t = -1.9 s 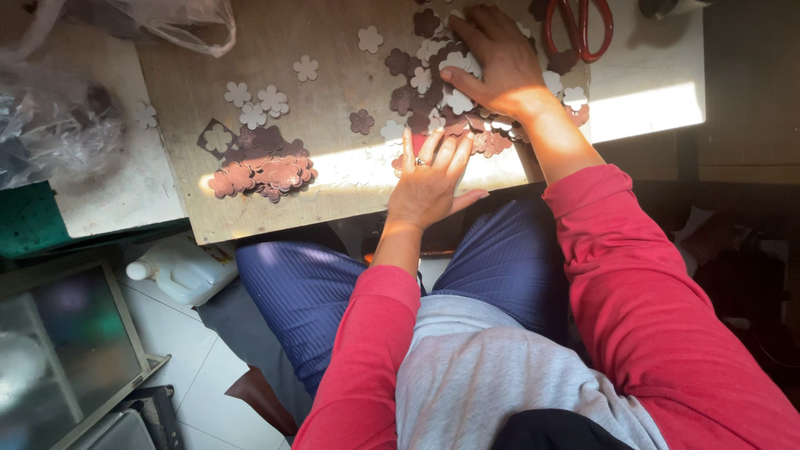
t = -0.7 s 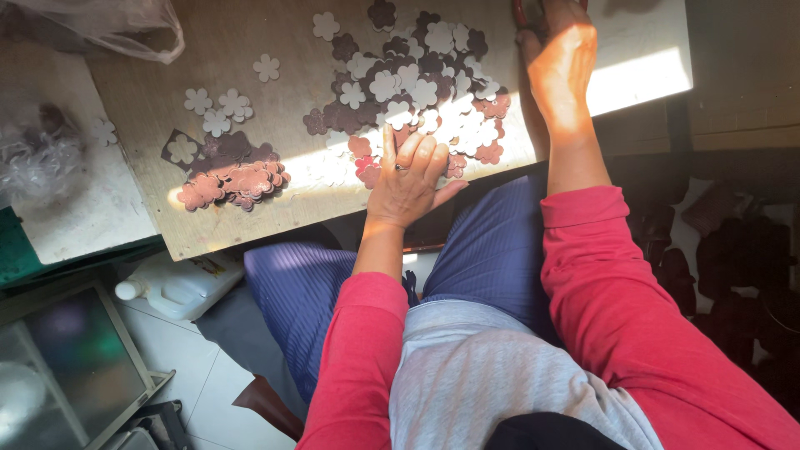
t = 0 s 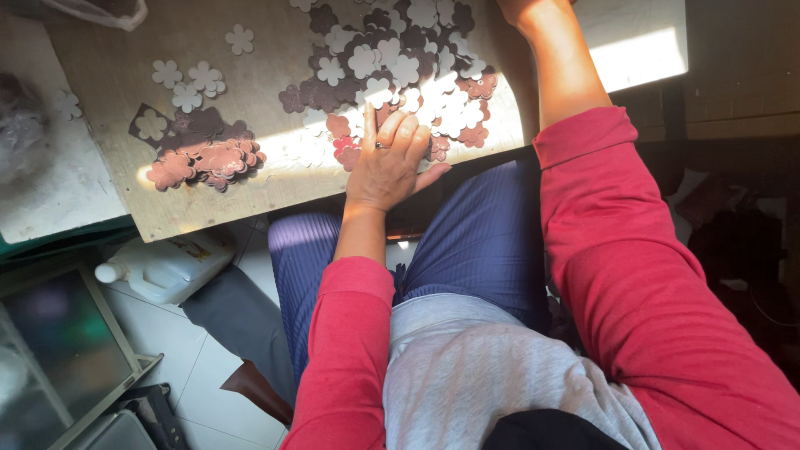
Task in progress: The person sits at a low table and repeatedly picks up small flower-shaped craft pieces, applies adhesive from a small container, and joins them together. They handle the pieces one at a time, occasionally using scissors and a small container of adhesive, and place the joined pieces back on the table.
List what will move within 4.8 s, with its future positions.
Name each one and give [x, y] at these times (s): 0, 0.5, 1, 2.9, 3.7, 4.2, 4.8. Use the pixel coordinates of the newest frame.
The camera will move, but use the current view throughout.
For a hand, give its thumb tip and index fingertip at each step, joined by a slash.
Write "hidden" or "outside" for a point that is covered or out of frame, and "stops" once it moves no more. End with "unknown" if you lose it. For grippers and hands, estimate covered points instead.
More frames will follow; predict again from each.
brown flower cutout: [481, 84] [481, 83] [527, 77] [584, 58] stops
left hand: [460, 161]/[434, 114] [449, 164]/[425, 117] [446, 162]/[423, 121] [450, 162]/[427, 117] [441, 161]/[419, 117] [441, 166]/[421, 116] [444, 171]/[422, 117]

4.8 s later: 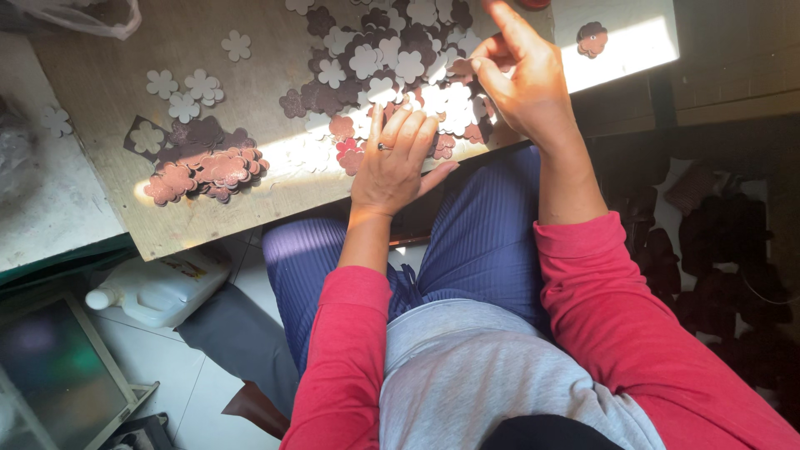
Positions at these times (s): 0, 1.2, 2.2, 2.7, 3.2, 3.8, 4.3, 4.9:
left hand: [462, 159]/[440, 105] [391, 113]/[386, 91] [396, 121]/[394, 100] [380, 126]/[392, 103] [402, 121]/[392, 100] [390, 118]/[392, 97] [386, 120]/[387, 103] [378, 124]/[390, 104]
right hand: [475, 59]/outside [440, 106]/[438, 74] [438, 65]/[455, 18] [428, 124]/[426, 87] [444, 104]/[463, 42] [416, 143]/[422, 96] [438, 119]/[474, 54] [439, 128]/[467, 64]

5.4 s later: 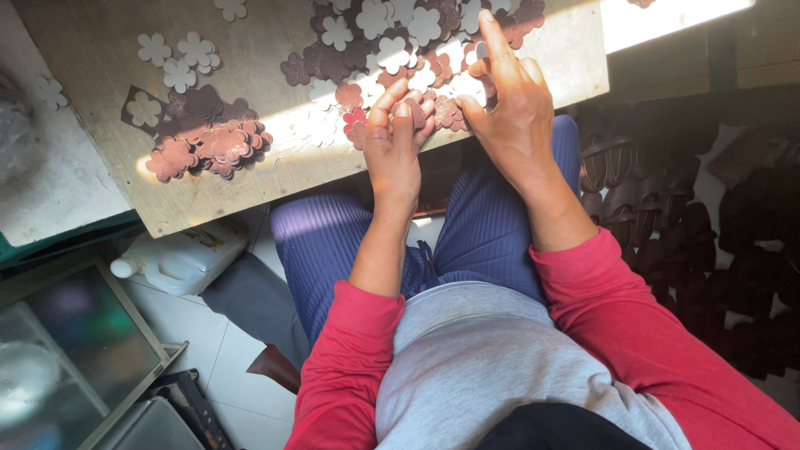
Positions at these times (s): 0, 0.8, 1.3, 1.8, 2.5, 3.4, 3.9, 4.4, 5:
stack of brown flower cutouts: [411, 114] [403, 110] [406, 108] [412, 113] [406, 110] [428, 117] [437, 123] [457, 128] [491, 117]
left hand: [403, 94]/[403, 71] [387, 96]/[393, 71] [372, 97]/[398, 69] [401, 88]/[399, 59] [389, 93]/[392, 65] [417, 104]/[421, 75] [426, 103]/[434, 79] [455, 122]/[432, 78] [496, 117]/[437, 71]
right hand: [463, 99]/[489, 17] [446, 88]/[482, 11] [459, 66]/outside [444, 88]/[488, 9] [446, 72]/outside [434, 143]/[446, 55] [444, 133]/[470, 65] [455, 149]/[487, 60] [508, 125]/[540, 64]

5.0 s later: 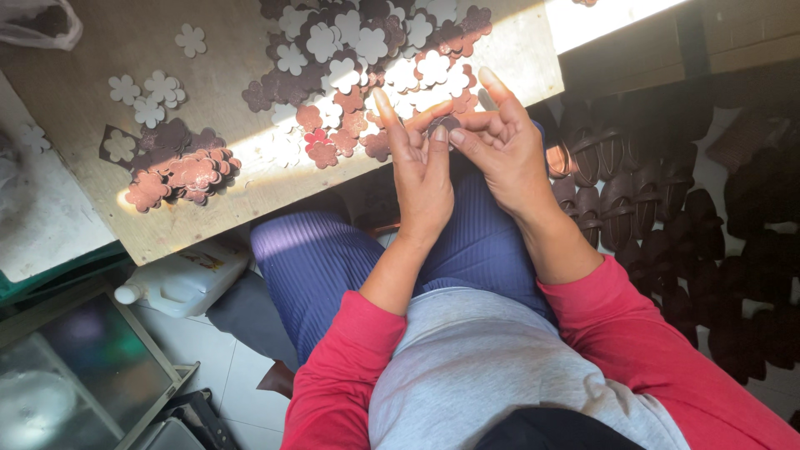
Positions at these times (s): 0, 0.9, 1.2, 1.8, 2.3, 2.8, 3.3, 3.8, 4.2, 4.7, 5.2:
stack of brown flower cutouts: [444, 129] [536, 59] stops
stack of brown flower cutouts: hidden hidden [380, 130] [374, 137] [381, 119] [381, 124] [384, 121] [387, 117] [391, 120] [395, 121] [397, 124]
brown flower cutout: hidden hidden hidden [472, 96] [398, 86] hidden hidden hidden hidden hidden hidden
left hand: [441, 131]/[377, 91] [405, 136]/[389, 112] [394, 137]/[377, 121] [367, 133]/[366, 116] [364, 124]/[367, 95] [372, 126]/[368, 103] [373, 120]/[372, 101] [372, 117]/[381, 94] [381, 121]/[383, 98] stops
right hand: [457, 137]/[484, 74] [455, 100]/[459, 61] [436, 106]/[441, 62] [449, 96]/[465, 24] [411, 79]/[424, 4] [402, 102]/[408, 35] [413, 99]/[398, 25] [412, 97]/[419, 23] [405, 113]/[408, 35] [406, 120]/[408, 34] [465, 83]/[462, 30]

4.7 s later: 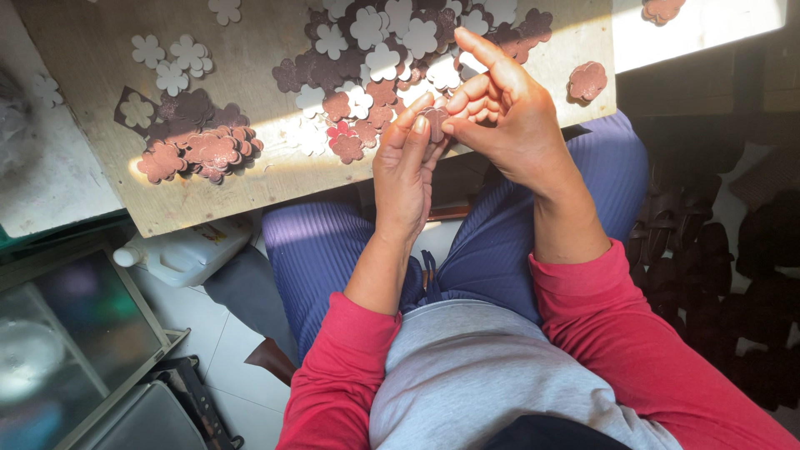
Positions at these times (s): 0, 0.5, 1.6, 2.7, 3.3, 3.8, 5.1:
white-backed brown flower cutout: hidden [494, 99] [456, 101] hidden hidden hidden hidden
left hand: [420, 125]/[427, 98] [419, 125]/[424, 103] [422, 122]/[440, 100] [417, 120]/[430, 95] [438, 125]/[433, 99] [415, 117]/[433, 93] [419, 123]/[440, 99]
right hand: [446, 126]/[463, 35] [515, 95]/[524, 39] [471, 100]/[476, 52] [504, 95]/[515, 78] [490, 99]/[513, 69] [501, 84]/[516, 46] [478, 120]/[490, 65]

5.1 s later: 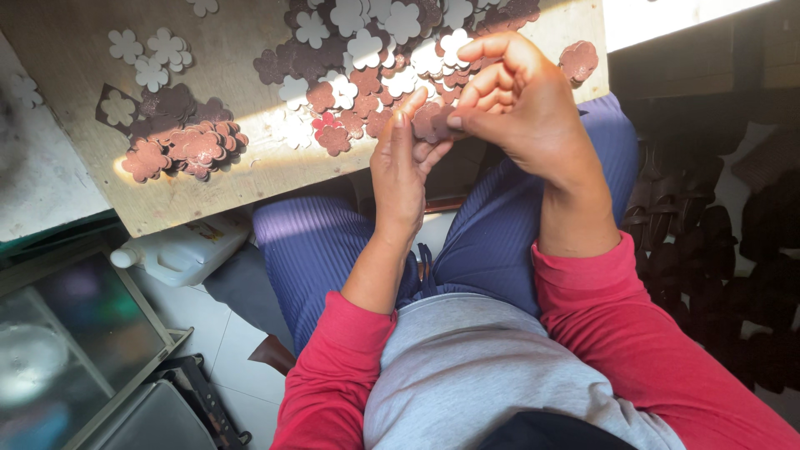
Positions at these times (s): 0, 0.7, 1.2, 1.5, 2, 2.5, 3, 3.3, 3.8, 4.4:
brown flower cutout: hidden hidden hidden hidden hidden [494, 45] [483, 59] [460, 108] hidden hidden
left hand: [398, 119]/[420, 94] [406, 119]/[423, 97] [407, 119]/[423, 97] [401, 119]/[419, 94] [407, 120]/[420, 104] [408, 120]/[421, 105] [411, 121]/[423, 101] [394, 122]/[425, 90] [417, 122]/[417, 85] [395, 119]/[390, 85]
right hand: [455, 115]/[465, 58] [494, 78]/[513, 25] [463, 107]/[470, 59] [465, 90]/[477, 49] [479, 63]/[487, 21] [499, 45]/outside [504, 49]/outside [481, 91]/[489, 25] [447, 112]/[444, 55] [417, 162]/[410, 51]

